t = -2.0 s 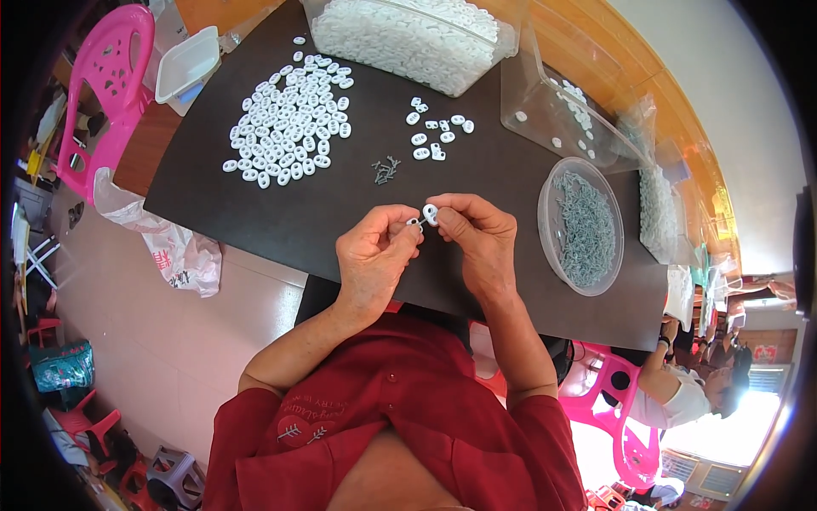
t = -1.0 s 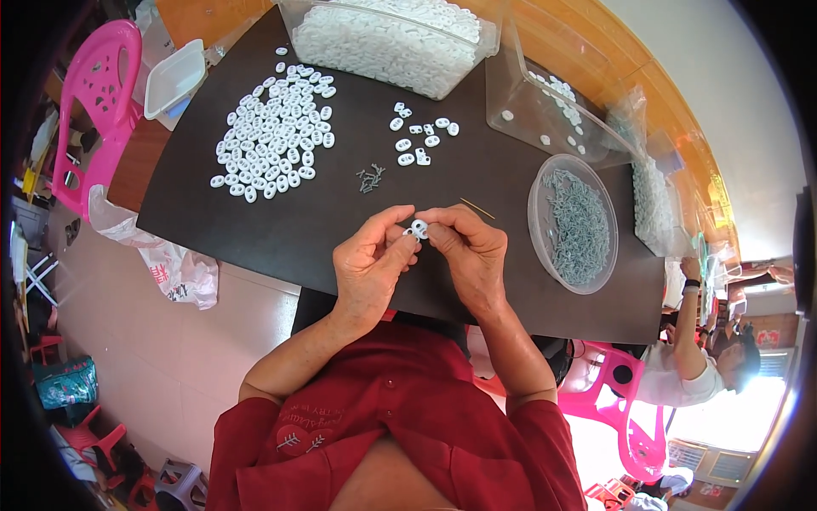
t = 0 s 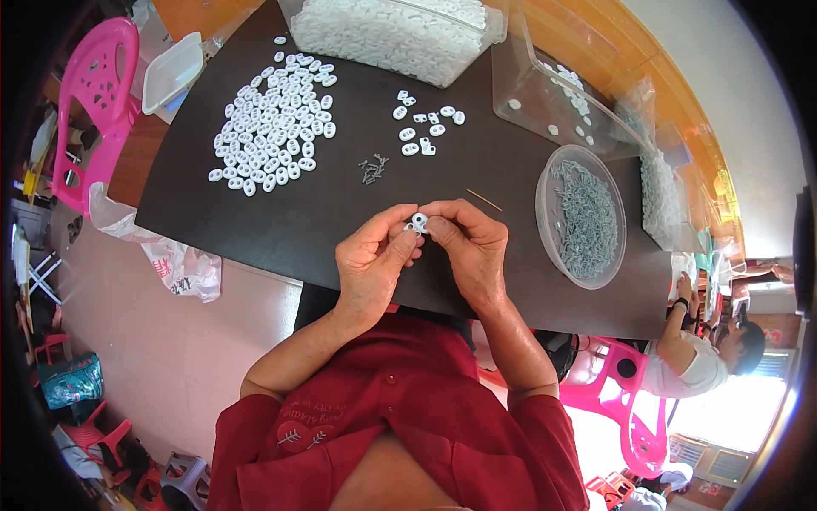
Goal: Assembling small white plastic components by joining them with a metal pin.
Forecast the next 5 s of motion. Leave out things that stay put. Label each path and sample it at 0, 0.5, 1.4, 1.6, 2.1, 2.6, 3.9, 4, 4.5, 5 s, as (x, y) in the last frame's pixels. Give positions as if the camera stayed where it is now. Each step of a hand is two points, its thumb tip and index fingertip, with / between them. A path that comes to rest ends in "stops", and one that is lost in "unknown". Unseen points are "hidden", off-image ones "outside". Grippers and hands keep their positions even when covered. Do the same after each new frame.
white oval two-hole plastic shell: (420, 222) (415, 222) (411, 223) (410, 224) (407, 223) (413, 224) (407, 228) stops
left hand: (410, 234)/(415, 208) (405, 235)/(409, 207) (403, 235)/(404, 209) (401, 236)/(402, 210) (398, 234)/(402, 207) (399, 229)/(409, 213) (393, 224)/(399, 219) (391, 225)/(397, 219) (391, 225)/(392, 209) (389, 227)/(395, 211)
right hand: (434, 221)/(426, 210) (430, 220)/(421, 211) (424, 221)/(416, 213) (423, 222)/(415, 214) (411, 242)/(408, 215) (416, 240)/(419, 211) (407, 236)/(409, 209) (407, 235)/(408, 210) (405, 234)/(407, 207) (397, 246)/(409, 212)

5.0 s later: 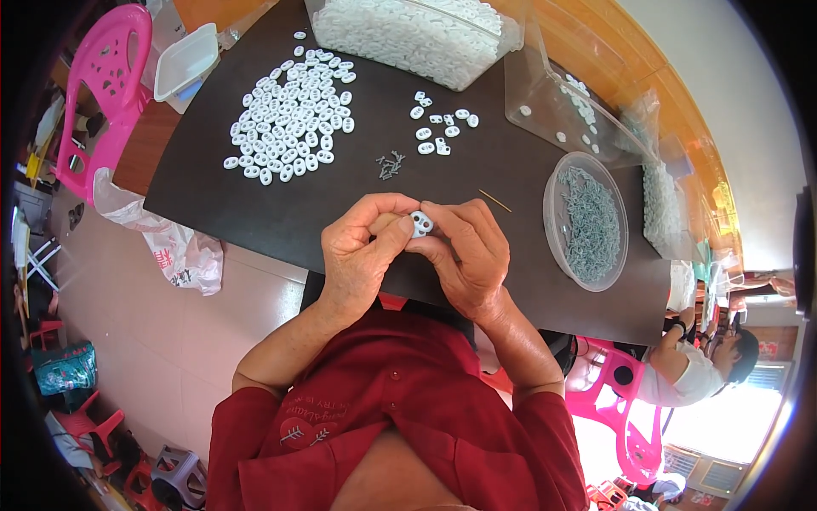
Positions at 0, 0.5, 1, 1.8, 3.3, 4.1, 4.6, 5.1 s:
white oval two-hole plastic shell: (421, 222) (425, 226) (423, 227) (420, 230) (411, 235) (419, 237) (414, 241) (413, 244)
left hand: (407, 221)/(413, 205) (412, 230)/(419, 209) (413, 235)/(420, 208) (410, 238)/(416, 214) (396, 238)/(408, 220) (405, 244)/(413, 222) (399, 243)/(409, 228) (402, 249)/(405, 231)
right hand: (413, 240)/(428, 206) (418, 242)/(434, 215) (418, 244)/(433, 216) (415, 243)/(430, 215) (409, 243)/(422, 221) (408, 247)/(429, 224) (407, 248)/(424, 228) (406, 246)/(419, 230)

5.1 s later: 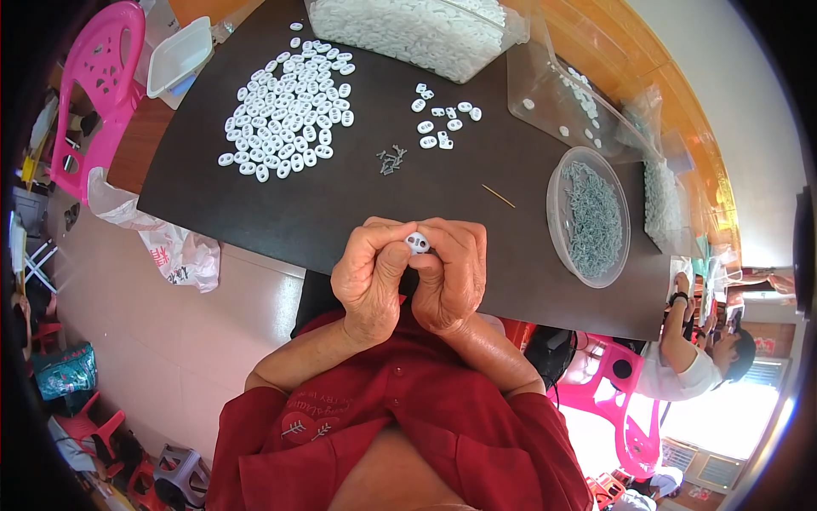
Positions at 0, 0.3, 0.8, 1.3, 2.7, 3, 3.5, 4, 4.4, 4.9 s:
white oval two-hole plastic shell: (417, 243) (421, 246) (418, 239) (510, 212) hidden hidden hidden hidden hidden hidden
small white plastic insert: (447, 143) (447, 143) (447, 143) (447, 143) (421, 177) (412, 202) (366, 197) (362, 201) (364, 204) (368, 196)
left hand: (406, 248)/(409, 229) (409, 250)/(411, 233) (403, 242)/(411, 226) (408, 236)/(410, 207) (393, 195)/(395, 174) (404, 209)/(411, 185) (367, 202)/(367, 191) (363, 203)/(364, 197) (365, 205)/(365, 198) (368, 195)/(369, 182)
right hand: (410, 246)/(424, 228) (412, 247)/(427, 230) (411, 241)/(426, 223) (520, 217)/(530, 209) (433, 179)/(431, 176) (422, 197)/(415, 197) (426, 174)/(423, 164) (425, 155)/(419, 149) (410, 151)/(413, 150) (407, 154)/(411, 157)

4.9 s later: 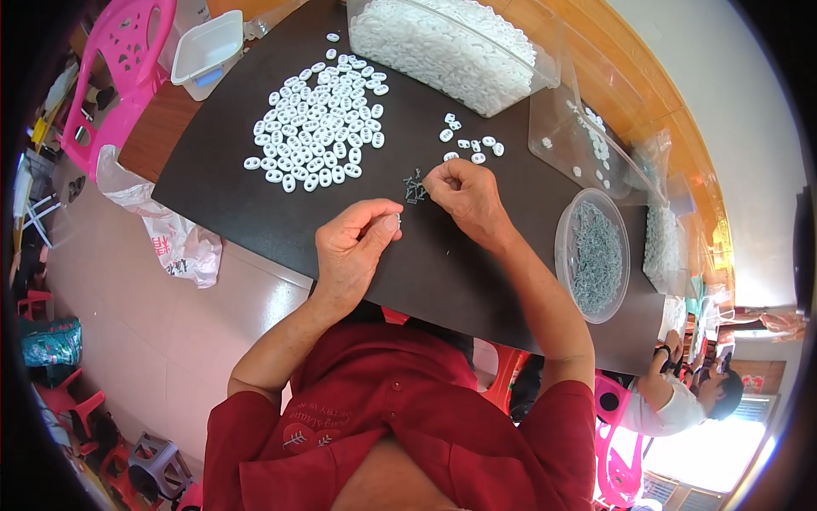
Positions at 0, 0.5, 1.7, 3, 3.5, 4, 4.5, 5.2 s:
small white plastic insert: (397, 221) hidden hidden (422, 216) (424, 218) stops
small grey metal spring pin: hidden (417, 187) hidden (427, 219) (428, 221) (426, 223) hidden hidden
left hand: (394, 219)/(396, 207) (414, 181)/(415, 189) (413, 189)/(414, 180) (423, 218)/(426, 217) (426, 220)/(427, 216) (422, 226)/(424, 214) stops
right hand: (431, 182)/(434, 185) (426, 186)/(424, 189) (430, 184)/(427, 186) (437, 223)/(434, 214) (437, 225)/(435, 219) stops

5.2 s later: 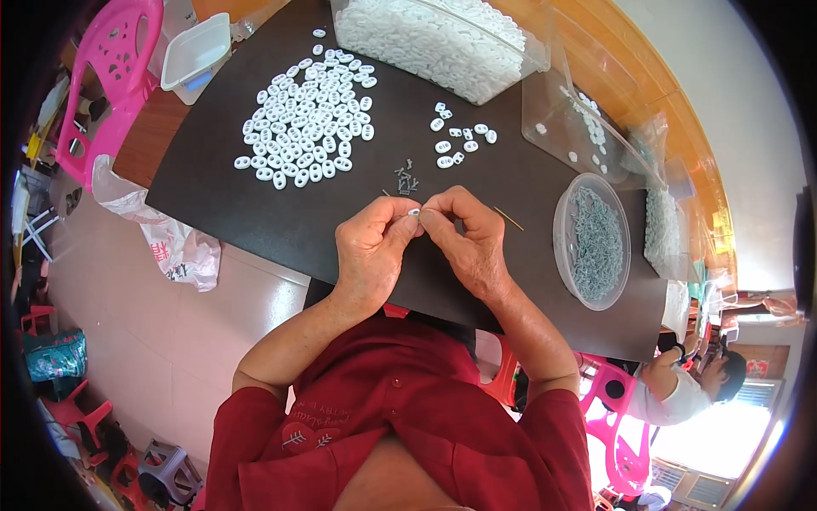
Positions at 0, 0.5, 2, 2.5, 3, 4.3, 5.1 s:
small white plastic insert: (414, 213) (413, 211) (412, 227) (415, 222) (417, 217) (434, 232) (431, 231)
small grey metal spring pin: hidden (422, 212) (423, 227) (424, 222) (426, 218) (445, 230) (441, 230)
white oval two-hole plastic shell: (444, 162) (444, 162) (444, 162) (443, 172) (440, 218) (460, 225) (454, 222)
right hand: (428, 215)/(427, 215) (438, 212)/(432, 209) (461, 161)/(460, 149) (454, 175)/(449, 167) (444, 229)/(447, 216) (465, 226)/(462, 212) (457, 230)/(457, 215)

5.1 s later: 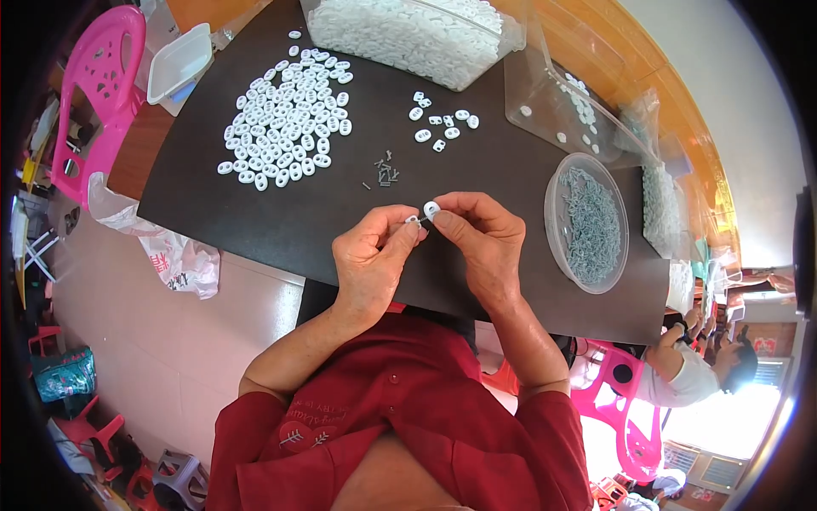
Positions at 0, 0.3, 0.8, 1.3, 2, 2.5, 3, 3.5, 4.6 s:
small white plastic insert: (412, 221) (412, 221) (413, 224) (414, 223) (419, 222) (428, 233) (427, 236) stops
white oval two-hole plastic shell: (431, 210) (429, 214) (429, 216) (425, 220) (427, 218) (433, 224) (430, 226) (429, 228) (424, 230)
right hand: (439, 218)/(439, 203) (438, 221)/(437, 205) (440, 225)/(438, 210) (437, 227)/(434, 214) (428, 240)/(433, 213) stops

